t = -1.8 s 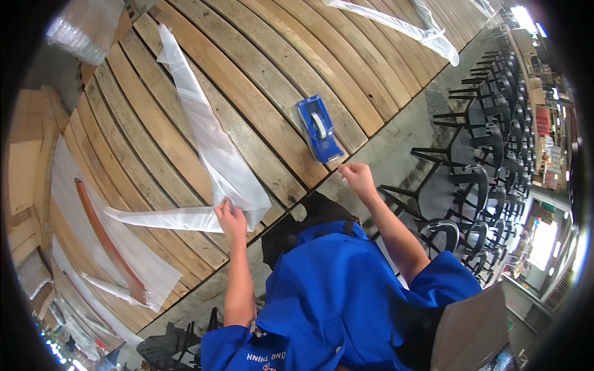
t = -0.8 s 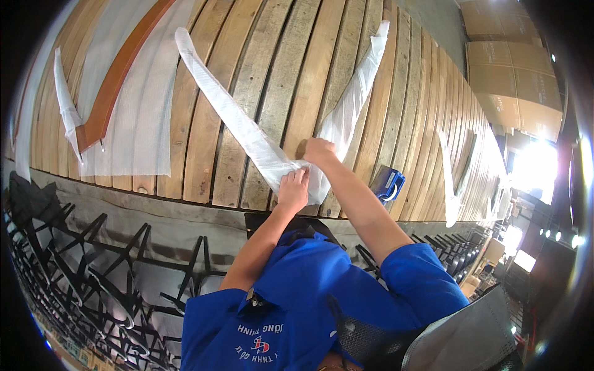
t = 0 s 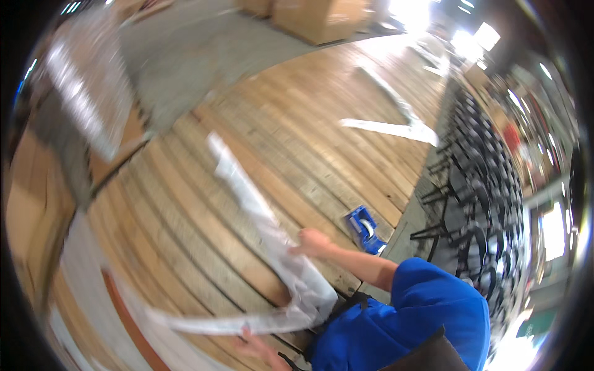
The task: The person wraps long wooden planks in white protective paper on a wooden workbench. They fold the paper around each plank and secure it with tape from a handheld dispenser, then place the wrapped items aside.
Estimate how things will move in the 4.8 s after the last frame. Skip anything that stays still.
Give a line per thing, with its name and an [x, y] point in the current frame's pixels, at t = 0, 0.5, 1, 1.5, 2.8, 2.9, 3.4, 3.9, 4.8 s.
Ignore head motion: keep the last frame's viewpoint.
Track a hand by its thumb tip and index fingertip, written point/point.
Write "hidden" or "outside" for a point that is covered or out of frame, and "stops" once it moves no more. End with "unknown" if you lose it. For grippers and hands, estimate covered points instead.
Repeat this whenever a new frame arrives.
white-wrapped V-shaped plank: [290, 264] [271, 224] [400, 313] [528, 234] [457, 142] [447, 131] [410, 117] [416, 123] [416, 123]
blue tape dispenser: [365, 229] [365, 229] [365, 229] [365, 229] [365, 229] [365, 229] [365, 229] [365, 229] [355, 212]
left hand: [252, 324]/[243, 328] [229, 287]/[212, 292] outside [483, 301]/[485, 292] [426, 159]/[422, 161] [420, 149]/[415, 152] [397, 136]/[393, 142] [468, 128]/[452, 121] [553, 285]/[543, 291]
right hand: [292, 253]/[303, 239] [264, 245]/[280, 223] [451, 241]/[463, 214] [516, 311]/[529, 293] [447, 108]/[454, 101] [433, 100]/[437, 93] [398, 95]/[399, 89] [411, 173]/[404, 170] [342, 215]/[342, 198]

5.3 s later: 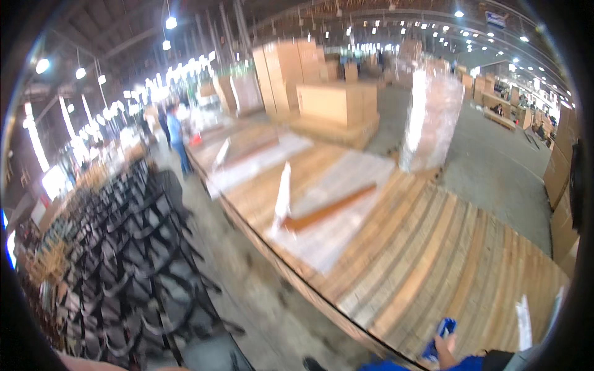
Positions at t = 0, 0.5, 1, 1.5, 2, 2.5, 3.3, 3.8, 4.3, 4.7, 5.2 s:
blue tape dispenser: [441, 338] [383, 315] [374, 295] [368, 286] stops
V-shaped wooden plank: [316, 216] [316, 216] [316, 216] [316, 216] [324, 223] [329, 219] [345, 188] [342, 197] stops
white protective wrapping sheet: [334, 213] [334, 213] [334, 213] [334, 213] [334, 213] [334, 213] [334, 213] [334, 213] [334, 213] [341, 214] [343, 203]
left hand: [199, 351]/[203, 324] [177, 185]/[180, 177] [205, 150]/[206, 138] [282, 231]/[283, 235] [289, 202]/[286, 207] [293, 208]/[283, 205] [302, 201]/[292, 203] [289, 230]/[289, 225] [284, 238]/[282, 230] [278, 241]/[276, 240] [285, 229]/[286, 234]
right hand: [434, 336]/[453, 333] [378, 316]/[400, 316] [365, 289]/[387, 295] [343, 277]/[358, 279] [311, 224]/[327, 235] [317, 223]/[331, 230] [336, 199]/[351, 198] [300, 233]/[307, 235] [319, 267]/[328, 271] [333, 270]/[336, 276] [332, 240]/[331, 244]

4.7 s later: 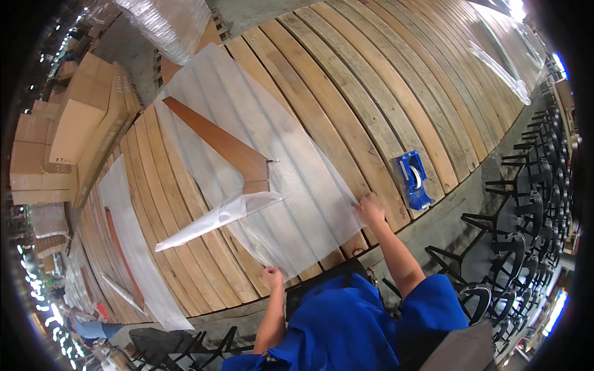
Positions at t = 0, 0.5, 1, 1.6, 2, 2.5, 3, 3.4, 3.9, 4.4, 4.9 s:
V-shaped wooden plank: [241, 158] [241, 158] [241, 158] [241, 158] [241, 158] [241, 158] [241, 158] [211, 151] [169, 149] [133, 197] [141, 249]
white protective wrapping sheet: [255, 162] [253, 158] [253, 143] [244, 139] [227, 140] [230, 159] [230, 156] [228, 138] [229, 84] [233, 50] [175, 96]
left hand: [277, 266]/[273, 268] [275, 262]/[279, 260] [227, 212]/[228, 206] [269, 164]/[266, 153] [258, 181]/[258, 167] [283, 219]/[283, 205] [257, 156]/[235, 147] [257, 155]/[232, 152] [171, 166]/[173, 149] [163, 226]/[167, 210] [173, 261]/[160, 242]
right hand: [355, 206]/[364, 204] [325, 200]/[327, 203] [274, 125]/[277, 124] [306, 152]/[311, 152] [273, 192]/[268, 181] [307, 204]/[299, 199] [274, 188]/[276, 179] [213, 143]/[223, 120] [199, 176]/[206, 149] [104, 109]/[107, 116] [43, 140]/[57, 132]

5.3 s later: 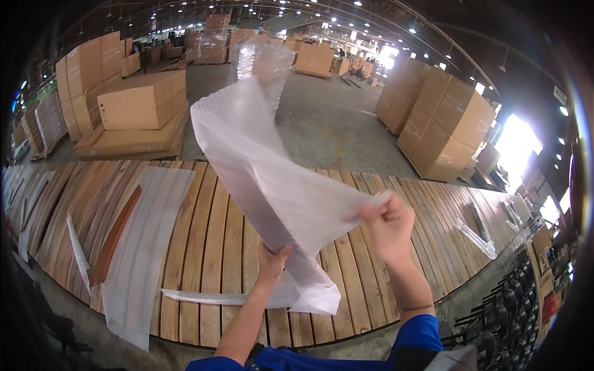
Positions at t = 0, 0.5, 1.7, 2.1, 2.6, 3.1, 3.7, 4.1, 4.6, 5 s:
V-shaped wooden plank: [283, 241] [265, 239] [260, 262] [287, 283] [335, 302] [341, 290] [353, 288] [344, 290] [330, 286] [305, 264]
white protective wrapping sheet: [278, 195] [239, 203] [242, 233] [245, 252] [304, 288] [306, 281] [336, 286] [327, 289] [300, 281] [263, 248]
left hand: [291, 245]/[282, 231] [276, 241]/[274, 236] [262, 275]/[264, 257] [272, 277]/[268, 252] [257, 263]/[239, 246] [231, 253]/[223, 237] [273, 263]/[257, 242] [273, 254]/[262, 236] [240, 246]/[217, 230] [229, 243]/[224, 228]
right hand: [357, 206]/[355, 207] [205, 255]/[202, 247] [282, 220]/[276, 227] [275, 281]/[277, 270] [266, 296]/[272, 287] [333, 358]/[331, 354] [407, 300]/[409, 301] [412, 297]/[411, 301] [403, 316]/[404, 320] [339, 293]/[337, 296]

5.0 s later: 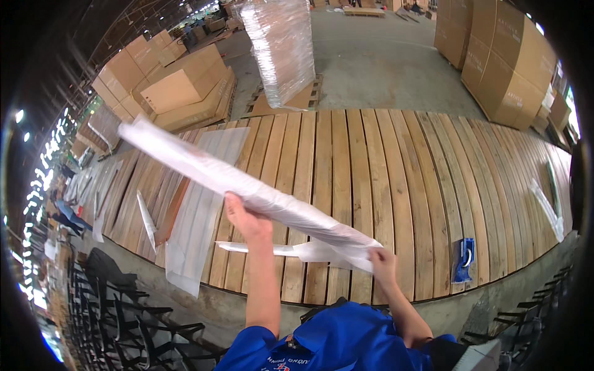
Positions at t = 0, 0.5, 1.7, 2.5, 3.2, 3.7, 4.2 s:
V-shaped wooden plank: [302, 218] [258, 165] [350, 217] [351, 238] [353, 243] stops
white protective wrapping sheet: [265, 199] [248, 149] [343, 190] [351, 216] stops
left hand: [221, 197]/[227, 183] [248, 172]/[257, 162] [335, 257]/[333, 256] [326, 252]/[327, 256] [348, 267]/[346, 266] [339, 265]/[338, 264] [334, 269]/[333, 260]
right hand: [370, 252]/[369, 255] [250, 169]/[264, 173] [351, 237]/[361, 230] [358, 255]/[359, 245] [347, 278]/[346, 272] [456, 274]/[458, 273] [461, 266]/[458, 271]

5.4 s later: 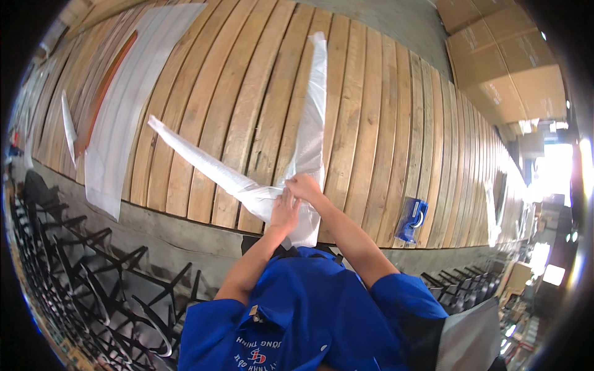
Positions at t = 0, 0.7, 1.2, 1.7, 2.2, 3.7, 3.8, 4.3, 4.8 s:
blue tape dispenser: [412, 220] [412, 220] [416, 213] [404, 219] [356, 237] [117, 181] [94, 179] [71, 149] [71, 149]
left hand: [295, 210]/[297, 196] [298, 214]/[300, 199] [286, 226]/[288, 209] [267, 262]/[259, 254] [237, 267]/[235, 262] unknown
right hand: [289, 186]/[293, 185] [293, 185]/[312, 182] [400, 211]/[417, 208] [402, 212]/[412, 211] [354, 223]/[372, 216] [155, 176]/[171, 164] [137, 172]/[147, 163] [84, 131]/[100, 125] [87, 127]/[100, 121]

